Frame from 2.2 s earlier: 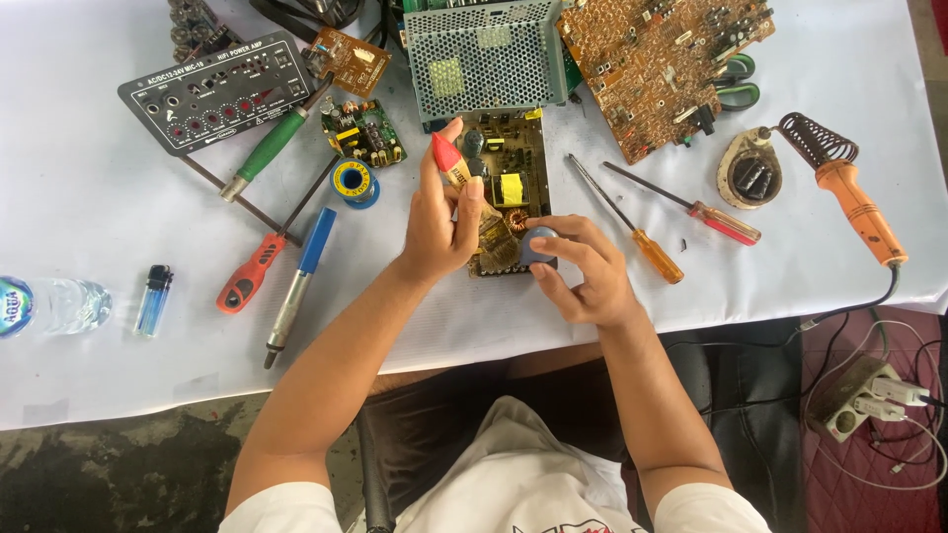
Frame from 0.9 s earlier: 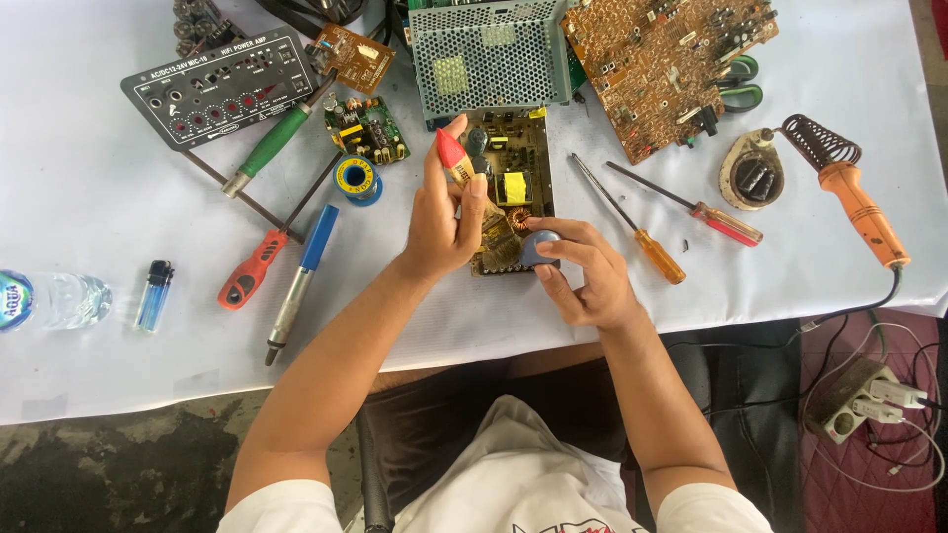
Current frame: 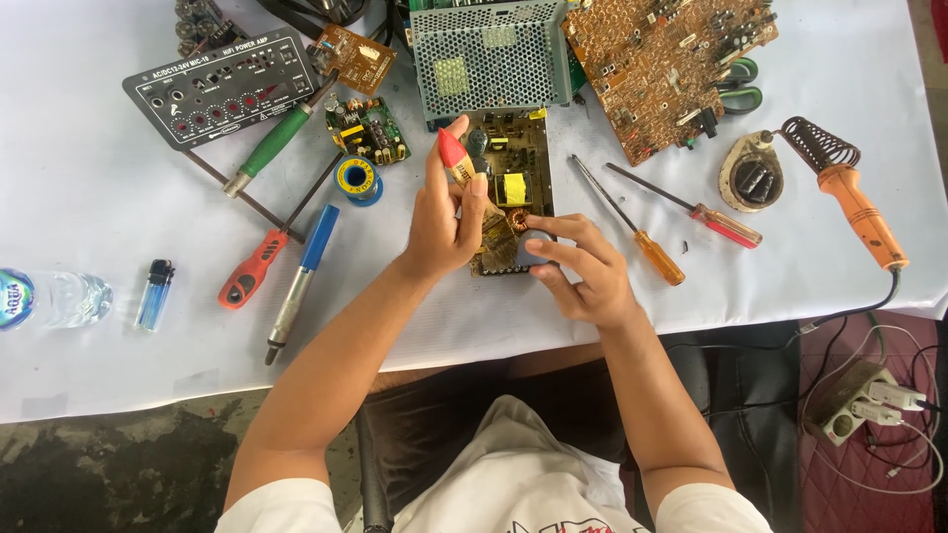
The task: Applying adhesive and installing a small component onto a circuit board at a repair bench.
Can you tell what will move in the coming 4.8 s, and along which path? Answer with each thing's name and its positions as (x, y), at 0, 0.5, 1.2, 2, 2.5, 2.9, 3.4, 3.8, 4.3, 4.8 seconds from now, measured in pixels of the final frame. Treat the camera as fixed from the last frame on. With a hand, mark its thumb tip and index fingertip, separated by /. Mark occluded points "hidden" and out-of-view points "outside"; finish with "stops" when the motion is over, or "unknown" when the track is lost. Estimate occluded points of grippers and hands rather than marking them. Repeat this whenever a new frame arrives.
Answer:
right hand: (535, 267)/(524, 245) (546, 263)/(535, 249) (535, 263)/(531, 241) (528, 269)/(531, 247) (524, 272)/(531, 246) (530, 274)/(529, 255) (531, 271)/(522, 253) (519, 286)/(512, 257) (520, 269)/(518, 240) (520, 273)/(506, 245)

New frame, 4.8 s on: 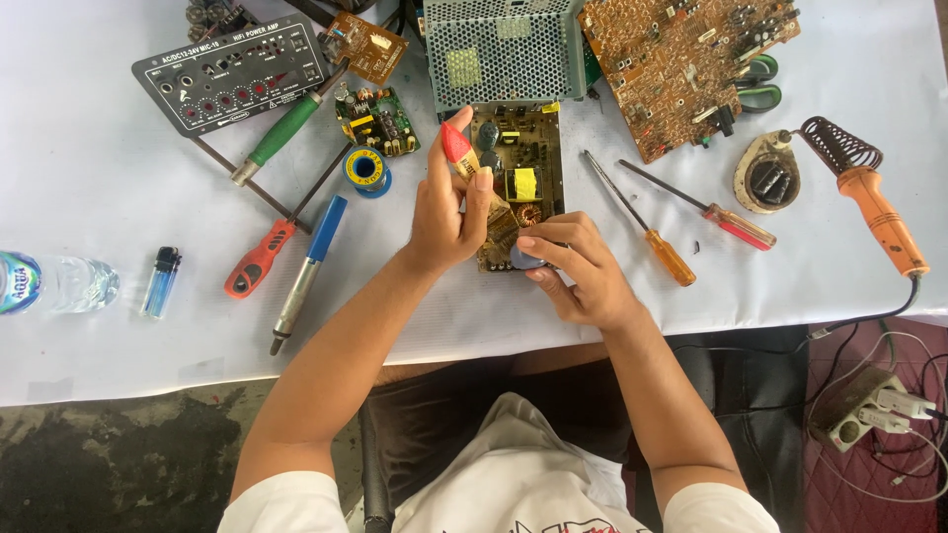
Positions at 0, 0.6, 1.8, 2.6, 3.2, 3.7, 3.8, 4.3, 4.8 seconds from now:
right hand: (529, 270)/(516, 242) (530, 272)/(523, 244) (528, 271)/(518, 248) (520, 278)/(507, 249) (506, 264)/(505, 236) (508, 267)/(512, 248) (510, 265)/(511, 249) (510, 257)/(503, 240) (511, 271)/(509, 247)

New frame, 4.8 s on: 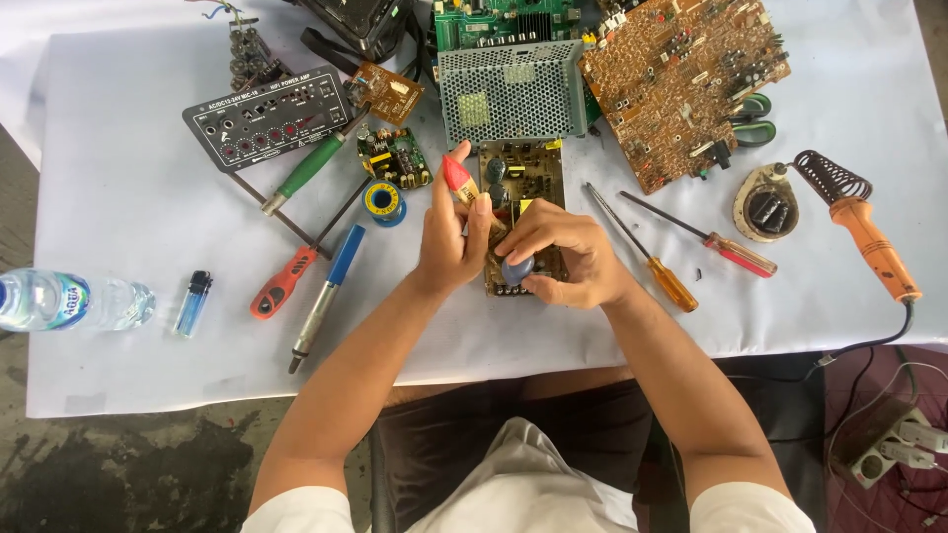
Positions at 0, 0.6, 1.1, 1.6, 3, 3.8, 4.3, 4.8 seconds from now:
wooden paintbrush with red tip: (477, 210) (479, 211) (478, 212) (505, 229) (477, 204) stops
blue-grey handled screwdriver: (517, 269) (523, 271) (539, 256) (537, 255) (516, 263) (515, 271) stops
left hand: (484, 199)/(471, 147) (485, 199)/(470, 146) (487, 202)/(471, 149) (514, 219)/(510, 160) (478, 189)/(465, 138) stops
right hand: (516, 289)/(513, 266) (515, 289)/(514, 272) (535, 256)/(536, 243) (536, 253)/(536, 240) (512, 272)/(510, 264) (512, 291)/(513, 272) (512, 286)/(510, 274) (510, 297)/(517, 284)

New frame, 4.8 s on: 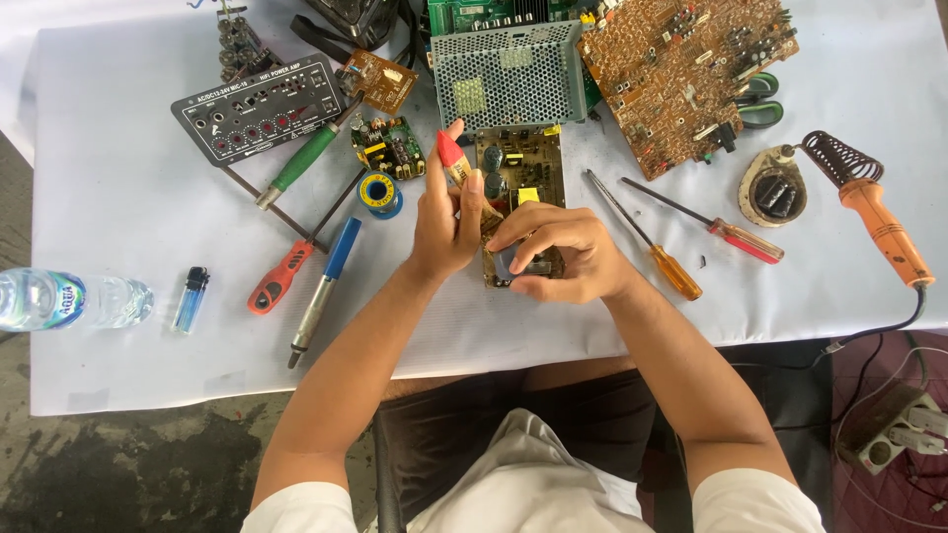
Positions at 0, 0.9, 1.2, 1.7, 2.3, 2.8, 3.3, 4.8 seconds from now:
wooden paintbrush with red tip: (471, 192) (470, 191) (471, 190) (464, 201) (482, 209) (482, 209) (500, 215) (492, 212)
blue-grey handled screwdriver: (510, 262) (508, 263) (509, 262) (526, 246) (541, 243) (541, 247) (548, 250) (539, 255)
left hand: (475, 176)/(462, 123) (476, 176)/(462, 122) (476, 176)/(462, 122) (464, 180)/(443, 126) (488, 194)/(473, 139) (487, 193)/(473, 139) (512, 209)/(498, 148) (500, 193)/(493, 136)
right hand: (505, 287)/(512, 274) (511, 282)/(505, 271) (503, 284)/(503, 270) (519, 260)/(524, 248) (540, 252)/(535, 246) (543, 255)/(537, 250) (557, 251)/(552, 246) (537, 270)/(543, 260)

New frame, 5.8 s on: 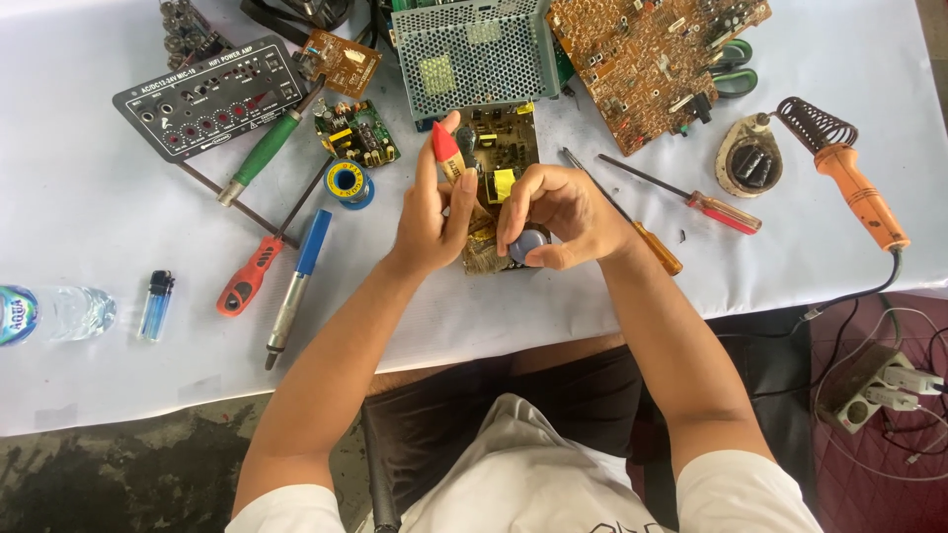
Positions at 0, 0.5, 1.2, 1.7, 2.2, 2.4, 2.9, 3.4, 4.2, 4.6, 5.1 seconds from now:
wooden paintbrush with red tip: (462, 194) (470, 199) (485, 210) (468, 197) (467, 196) (467, 195) (468, 197) (467, 197) (465, 196) (464, 195) (490, 207)
left hand: (473, 181)/(454, 118) (478, 181)/(462, 121) (495, 198)/(480, 134) (481, 187)/(461, 122) (476, 179)/(459, 116) (478, 179)/(459, 115) (478, 179)/(460, 117) (476, 178)/(459, 116) (476, 177)/(458, 113) (472, 176)/(452, 112) (502, 198)/(480, 126)
right hand: (524, 267)/(518, 227) (519, 264)/(519, 247) (511, 270)/(509, 247) (514, 266)/(516, 249) (518, 269)/(522, 247) (517, 266)/(513, 228) (532, 248)/(523, 247) (537, 254)/(517, 248) (525, 246)/(507, 236) (517, 254)/(504, 234) (536, 245)/(526, 223)

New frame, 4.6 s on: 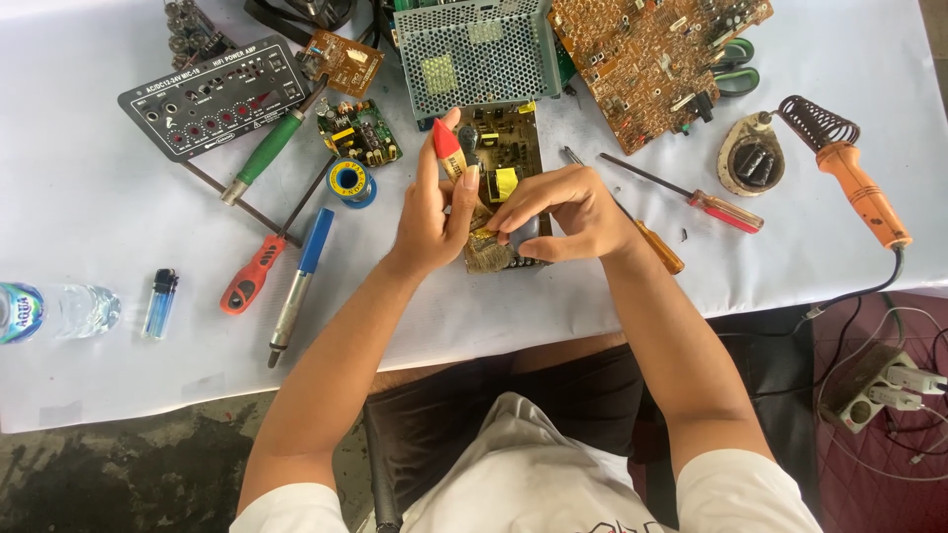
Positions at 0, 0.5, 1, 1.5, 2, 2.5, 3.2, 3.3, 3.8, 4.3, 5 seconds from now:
wooden paintbrush with red tip: (465, 192) (491, 205) (465, 188) (465, 188) (464, 188) (465, 191) (467, 192) (468, 191) (483, 206) (452, 194) (453, 188)
blue-grey handled screwdriver: (523, 232) (539, 229) (523, 232) (525, 236) (527, 245) (525, 246) (519, 243) (522, 242) (552, 216) (516, 227) (511, 231)
left hand: (473, 174)/(453, 110) (503, 196)/(480, 124) (477, 173)/(449, 106) (475, 173)/(447, 107) (475, 174)/(450, 109) (477, 173)/(449, 107) (477, 174)/(452, 109) (478, 176)/(452, 111) (494, 189)/(468, 122) (454, 176)/(420, 118) (454, 169)/(425, 111)
right hand: (518, 252)/(505, 231) (536, 243)/(527, 221) (518, 248)/(510, 230) (521, 253)/(512, 237) (522, 276)/(515, 250) (520, 263)/(508, 239) (517, 243)/(509, 236) (518, 257)/(510, 238) (564, 215)/(552, 195) (511, 230)/(509, 214) (504, 236)/(502, 222)

